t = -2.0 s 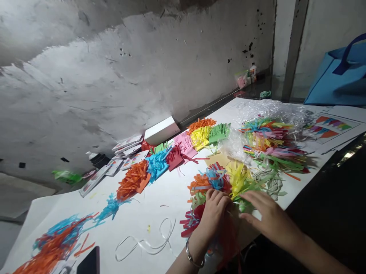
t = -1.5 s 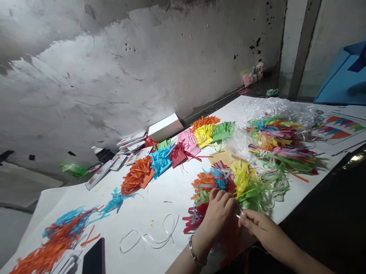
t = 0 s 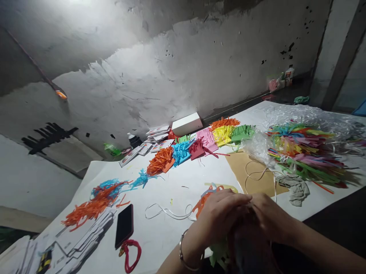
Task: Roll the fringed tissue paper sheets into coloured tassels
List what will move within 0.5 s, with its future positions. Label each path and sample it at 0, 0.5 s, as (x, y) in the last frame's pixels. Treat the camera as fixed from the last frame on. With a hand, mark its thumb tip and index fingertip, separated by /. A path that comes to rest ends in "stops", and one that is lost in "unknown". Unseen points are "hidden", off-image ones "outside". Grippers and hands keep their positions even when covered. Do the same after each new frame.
bunch of multicoloured tissue tassels on white ribbon: (232, 221) (239, 224)
left hand: (244, 207)/(249, 197) (242, 225)/(224, 183)
right hand: (235, 228)/(237, 213) (229, 219)/(237, 222)

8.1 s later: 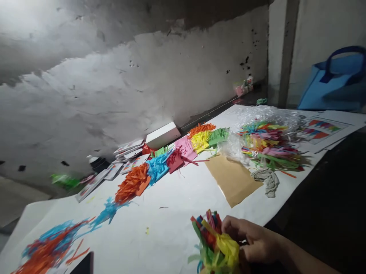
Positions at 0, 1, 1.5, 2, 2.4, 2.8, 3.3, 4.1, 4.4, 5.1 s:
bunch of multicoloured tissue tassels on white ribbon: (216, 245) (192, 221) (182, 211) stops
flat printed tassel bunting box: (318, 131) (327, 129) (364, 123) (338, 267) (277, 273) (291, 250) (306, 241) (320, 254) (310, 247) hidden
right hand: (233, 263)/(226, 246) (298, 152)/(298, 146) outside (364, 224)/(348, 203) (266, 216)/(254, 206) (312, 208)/(301, 206) (294, 223)/(285, 214) (290, 225)/(290, 229) (326, 223)/(322, 224) unknown

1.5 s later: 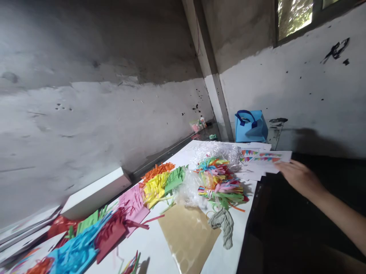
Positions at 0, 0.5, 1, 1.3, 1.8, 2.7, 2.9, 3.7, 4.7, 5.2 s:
flat printed tassel bunting box: (264, 160) outside hidden outside outside outside outside hidden hidden hidden
right hand: (282, 168)/(277, 167) outside/(270, 248) outside (253, 264)/(247, 265) outside outside outside unknown

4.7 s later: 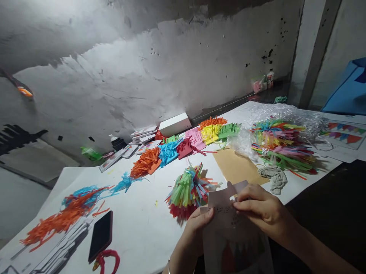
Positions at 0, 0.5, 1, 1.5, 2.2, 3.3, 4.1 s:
flat printed tassel bunting box: (234, 234) (230, 232) (214, 217) (216, 248) (235, 237) (221, 231) (233, 230)
left hand: (217, 208)/(226, 205) (206, 206)/(213, 200) (232, 255)/(213, 207) (194, 253)/(196, 229) (219, 230)/(228, 224) (200, 228)/(203, 223) (208, 229)/(215, 225)
right hand: (240, 206)/(233, 208) (289, 239)/(285, 221) outside/(218, 251) (251, 237)/(225, 230) (238, 225)/(239, 222) (246, 237)/(252, 189) (242, 216)/(241, 215)

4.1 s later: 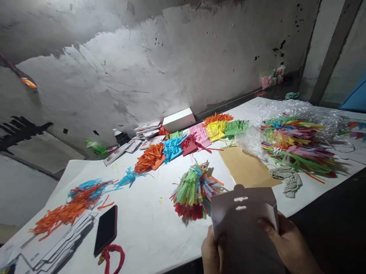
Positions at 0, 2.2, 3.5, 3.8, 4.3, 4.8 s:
flat printed tassel bunting box: (246, 234) (245, 237) (244, 250) (245, 250) (242, 246) (242, 244)
left hand: (219, 233)/(224, 227) (211, 228)/(212, 232) (212, 240)/(224, 238) (222, 228)/(231, 232) (229, 221)/(233, 205) (229, 214)/(234, 199)
right hand: (256, 220)/(253, 219) (264, 210)/(265, 215) (273, 221)/(260, 228) (250, 220)/(237, 213) (249, 211)/(239, 210) (249, 206)/(242, 206)

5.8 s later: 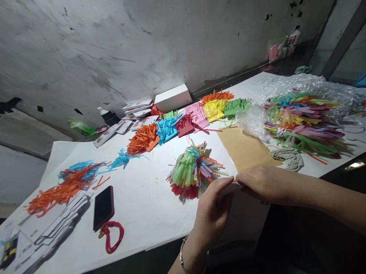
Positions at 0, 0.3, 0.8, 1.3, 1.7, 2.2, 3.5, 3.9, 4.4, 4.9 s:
flat printed tassel bunting box: (240, 223) (241, 223) (242, 224) (242, 224) (239, 226) (244, 225) (247, 228) stops
left hand: (228, 197)/(235, 180) (230, 201)/(236, 184) (230, 200)/(236, 181) (231, 202)/(237, 181) (235, 205)/(227, 175) (239, 201)/(232, 177) (244, 203)/(242, 189) (238, 194)/(232, 206) (242, 196)/(236, 204) (243, 197)/(234, 208)
right hand: (246, 187)/(243, 190) (250, 198)/(245, 196) (253, 197)/(254, 198) (256, 199)/(253, 199) (254, 198)/(253, 199) (258, 200)/(262, 200) (259, 202)/(258, 204) (260, 205)/(262, 204) stops

